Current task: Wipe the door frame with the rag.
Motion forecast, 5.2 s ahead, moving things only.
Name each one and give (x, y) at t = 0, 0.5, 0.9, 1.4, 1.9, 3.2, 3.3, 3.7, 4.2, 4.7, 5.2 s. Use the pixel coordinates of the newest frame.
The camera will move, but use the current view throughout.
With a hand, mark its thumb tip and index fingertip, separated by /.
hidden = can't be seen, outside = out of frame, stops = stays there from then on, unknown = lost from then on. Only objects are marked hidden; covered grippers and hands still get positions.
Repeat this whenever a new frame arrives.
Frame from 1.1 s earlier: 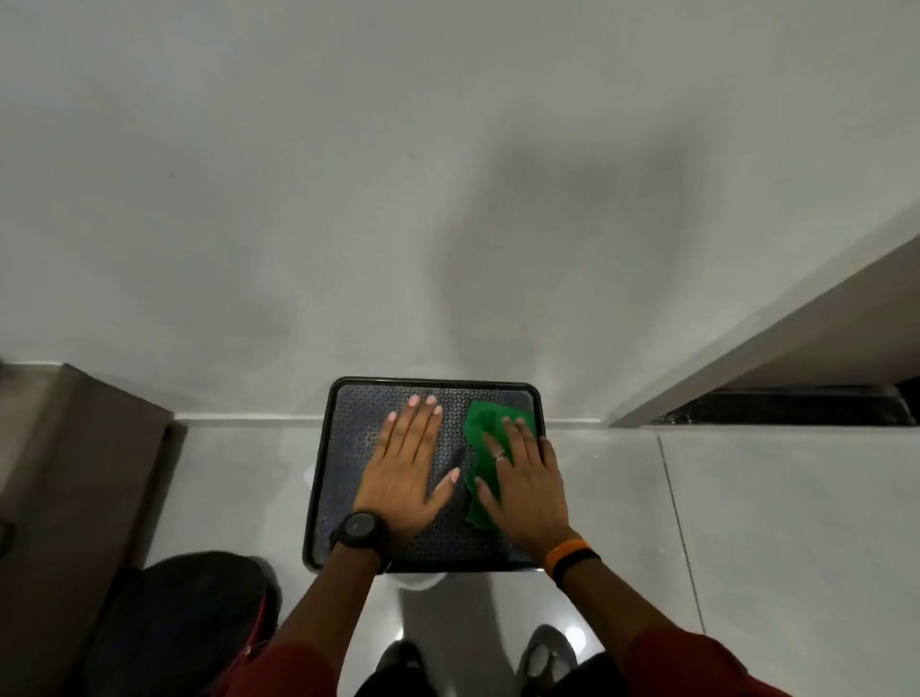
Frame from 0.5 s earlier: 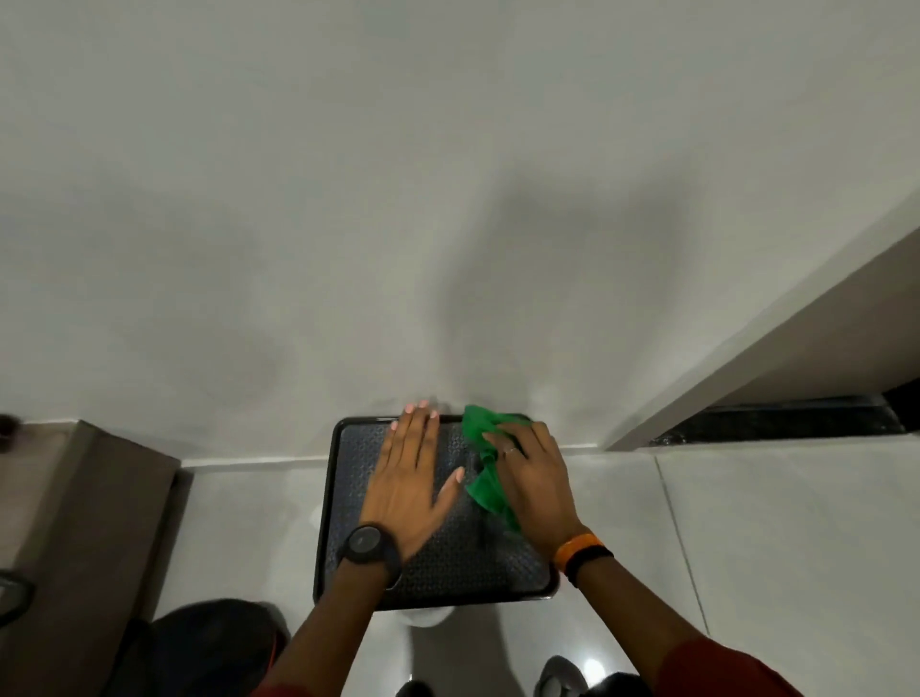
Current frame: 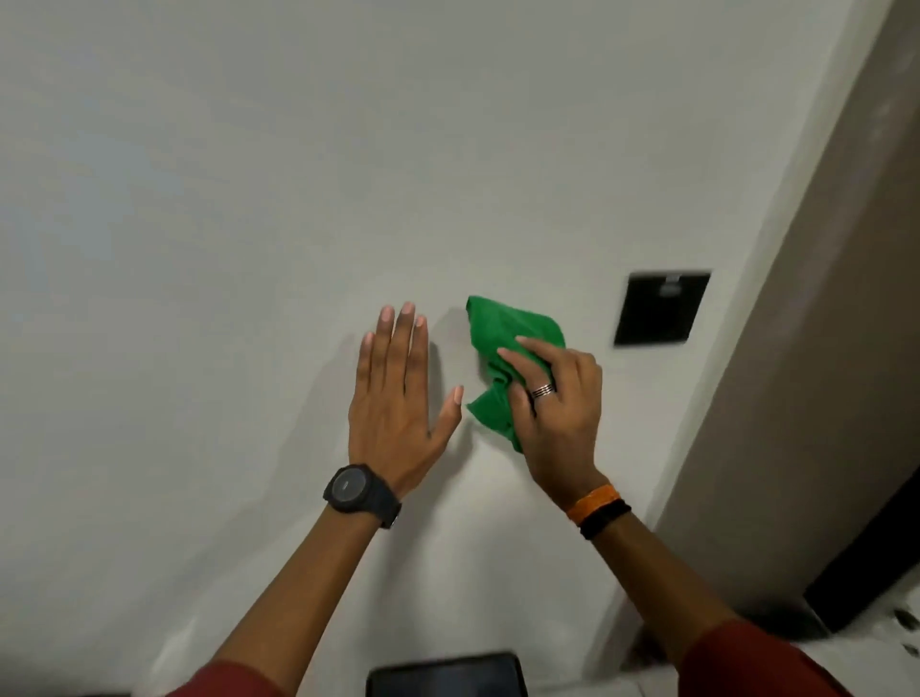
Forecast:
green rag: (509, 359) outside outside outside outside (918, 21) (894, 72) (877, 113) (844, 196) (902, 96) (803, 301)
left hand: (454, 379)/(410, 316) outside outside outside outside (741, 149)/(764, 58) (744, 162)/(763, 74) (734, 214)/(754, 134) (718, 246)/(738, 177) (717, 231)/(746, 160) (720, 253)/(739, 186)
right hand: (524, 372)/(515, 350) outside outside outside outside (875, 24)/outside (852, 88)/outside (844, 123)/(903, 56) (811, 212)/(860, 159) (861, 124)/(919, 54) (781, 336)/(799, 288)

